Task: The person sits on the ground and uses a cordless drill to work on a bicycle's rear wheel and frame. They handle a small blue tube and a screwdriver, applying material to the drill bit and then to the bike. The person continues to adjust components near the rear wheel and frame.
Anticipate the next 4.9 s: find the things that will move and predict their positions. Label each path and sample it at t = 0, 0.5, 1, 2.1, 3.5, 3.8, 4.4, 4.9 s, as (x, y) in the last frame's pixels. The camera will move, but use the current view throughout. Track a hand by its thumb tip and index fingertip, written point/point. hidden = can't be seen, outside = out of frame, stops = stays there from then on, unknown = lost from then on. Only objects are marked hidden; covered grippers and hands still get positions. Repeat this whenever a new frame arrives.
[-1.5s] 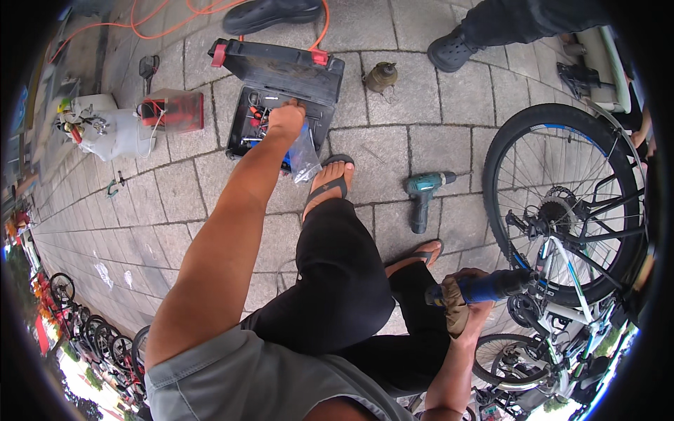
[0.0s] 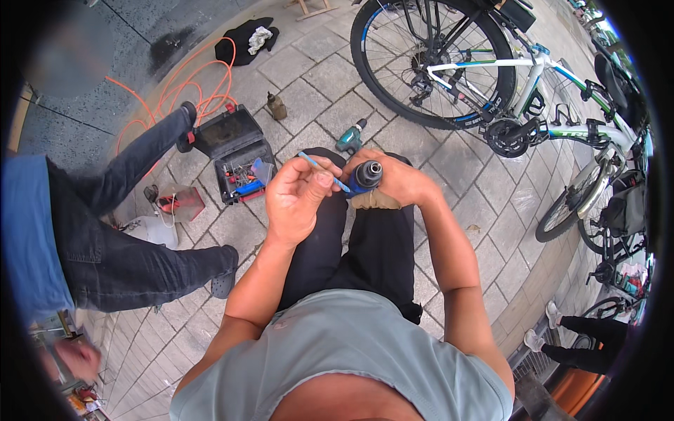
blue cordless power driver: (363, 177) (362, 170) (368, 164) (372, 164) (373, 168) (372, 169) (386, 173) (371, 176)
thin blue tube: (323, 172) (332, 178) (431, 165) (417, 150) (398, 149) (395, 150) (399, 172) (398, 170)
left hand: (328, 175)/(327, 165) (339, 191)/(336, 173) (362, 171)/(364, 151) (371, 175)/(373, 147) (373, 175)/(363, 156) (371, 178)/(361, 160) (387, 186)/(378, 170) (398, 180)/(380, 167)
right hand: (356, 202)/(351, 174) (387, 210)/(392, 192) (459, 163)/(448, 152) (418, 161)/(425, 139) (403, 152)/(407, 132) (400, 152)/(402, 135) (436, 183)/(446, 186) (435, 190)/(437, 180)

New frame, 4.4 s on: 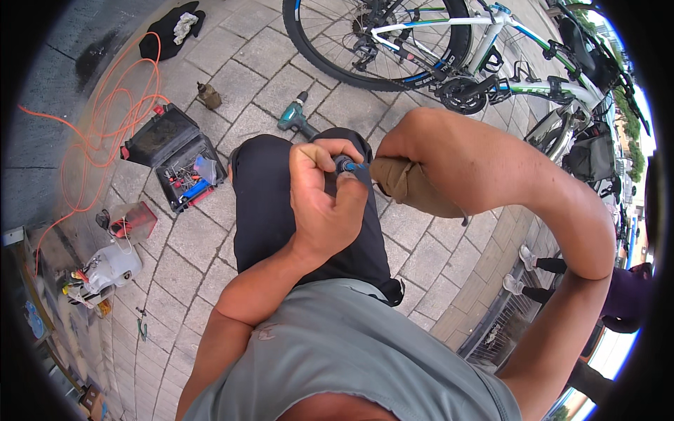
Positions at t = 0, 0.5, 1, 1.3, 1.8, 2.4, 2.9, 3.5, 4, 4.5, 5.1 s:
blue cordless power driver: (340, 166) (323, 171) (322, 173) (326, 172) (328, 164) (270, 139) (296, 132) (291, 142) (306, 156) (315, 159) (315, 161)
thin blue tube: (358, 166) (356, 164) (345, 163) (353, 164) (385, 139) (338, 131) (325, 136) (338, 125) (347, 117) (358, 129) (354, 146)
left hand: (343, 180)/(331, 164) (355, 170)/(333, 160) (356, 169)/(332, 160) (351, 172)/(333, 163) (345, 179)/(322, 154) (219, 92)/(253, 85) (304, 172)/(290, 103) (307, 193)/(294, 128) (318, 200)/(305, 146) (321, 191)/(308, 140) (316, 190)/(307, 146)
right hand: (405, 175)/(416, 176) (404, 184)/(405, 172) (406, 178)/(403, 166) (402, 160)/(399, 153) (405, 150)/(411, 156) (309, 170)/(317, 133) (307, 198)/(295, 146) (309, 214)/(294, 154) (336, 129)/(321, 134) (365, 144)/(348, 141) (373, 165)/(371, 149)

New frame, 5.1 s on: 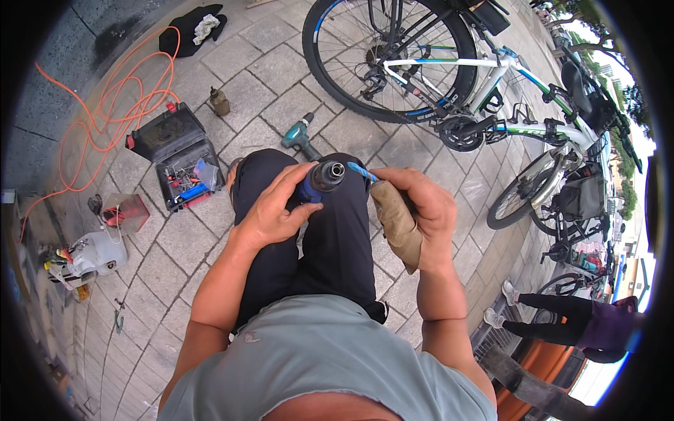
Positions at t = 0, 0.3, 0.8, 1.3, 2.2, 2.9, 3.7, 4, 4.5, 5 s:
blue cordless power driver: (320, 181) (320, 179) hidden hidden (325, 179) (329, 182) (326, 182) (343, 167) (347, 168) (339, 183)
right hand: (377, 190)/(377, 176) (374, 190)/(373, 177) (378, 195)/(376, 180) (372, 194)/(370, 181) (374, 198)/(373, 186) (380, 188)/(378, 178) (394, 187)/(390, 178) (396, 186)/(396, 177) (400, 180)/(397, 170) (402, 174)/(408, 172)

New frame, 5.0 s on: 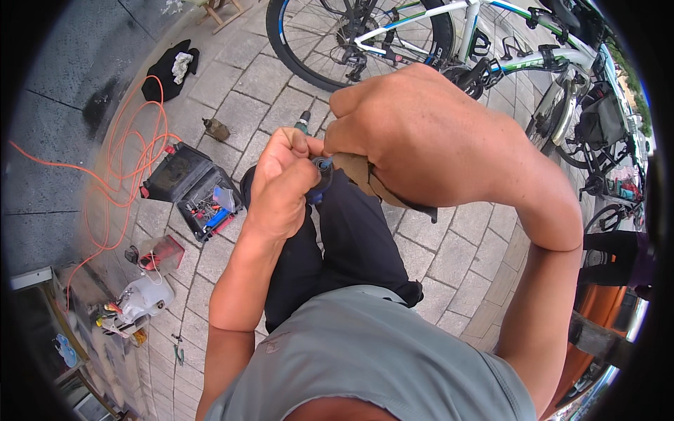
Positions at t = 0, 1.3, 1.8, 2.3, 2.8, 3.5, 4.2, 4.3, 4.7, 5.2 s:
blue cordless power driver: (320, 179) (316, 174) (312, 177) (318, 182) (326, 185) (320, 160) (313, 144) (297, 133) (265, 127) (204, 80)
thin blue tube: (325, 163) (363, 11) (329, 148) hidden hidden (337, 145) (352, 119) (336, 125) (330, 110) hidden
left hand: (311, 169)/(313, 144) (315, 157)/(304, 139) (306, 157)/(297, 147) (313, 158)/(301, 143) (321, 154)/(311, 139) (343, 162)/(308, 146) (325, 147)/(316, 126) (303, 137)/(297, 117) (235, 63)/(249, 58) (196, 72)/(209, 73)
right hand: (370, 153)/(376, 149) (425, 89)/(393, 71) (352, 140)/(365, 142) (347, 142)/(371, 140) (374, 150)/(375, 143) (384, 159)/(359, 133) (360, 133)/(355, 133) (342, 138)/(336, 136) (335, 120)/(332, 118) (270, 173)/(272, 171)

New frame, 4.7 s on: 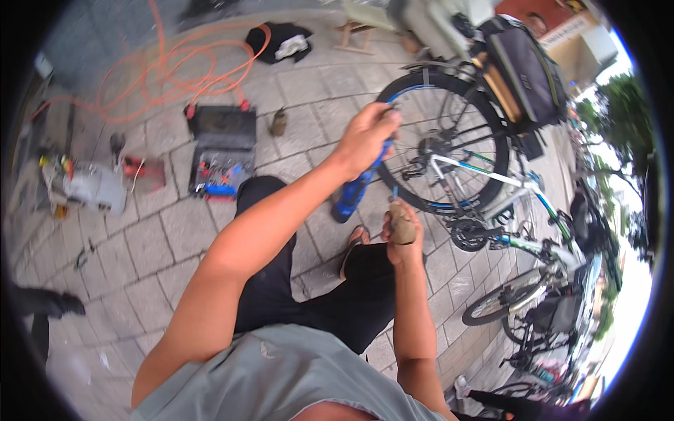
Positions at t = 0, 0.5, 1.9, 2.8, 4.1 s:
blue cordless power driver: (363, 174) (358, 101) (255, 146) (323, 135) (348, 300)
metal drill bit: hidden hidden hidden (252, 142) (404, 263)
left hand: (391, 116)/(394, 118) (366, 93)/(360, 97) (311, 108)/(299, 117) (335, 129)/(340, 136) (370, 271)/(386, 280)
right hand: (394, 204)/(390, 199) (294, 194)/(295, 193) (232, 169)/(234, 168) (263, 130)/(262, 130) (406, 265)/(411, 259)

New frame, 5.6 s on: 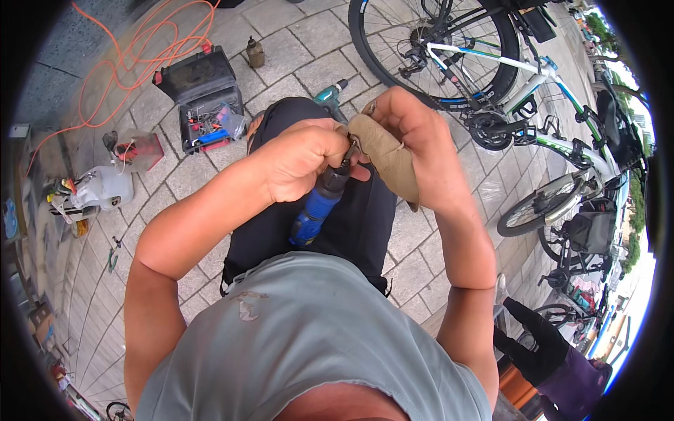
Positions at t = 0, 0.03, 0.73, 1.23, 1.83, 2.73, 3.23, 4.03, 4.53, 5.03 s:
blue cordless power driver: (321, 201) (322, 202) (324, 206) (329, 204) (327, 209) (314, 230) (342, 196) (340, 201) (338, 195) (335, 197)
metal drill bit: (360, 128) (361, 128) (364, 143) (369, 141) (373, 147) (405, 129) (389, 160) (383, 179) (410, 164) (381, 167)
left hand: (345, 156)/(365, 147) (346, 157)/(366, 149) (346, 159)/(359, 148) (345, 161)/(358, 148) (362, 187)/(369, 152) (358, 175)/(362, 166) (352, 203)/(352, 184) (359, 212)/(359, 189) (359, 199)/(360, 179) (351, 199)/(353, 182)
right hand: (361, 128)/(374, 129) (361, 128)/(376, 130) (366, 153)/(366, 150) (369, 150)/(373, 144) (371, 147)/(380, 136) (413, 116)/(420, 128) (388, 161)/(401, 155) (376, 185)/(375, 179) (398, 164)/(410, 164) (380, 169)/(389, 166)

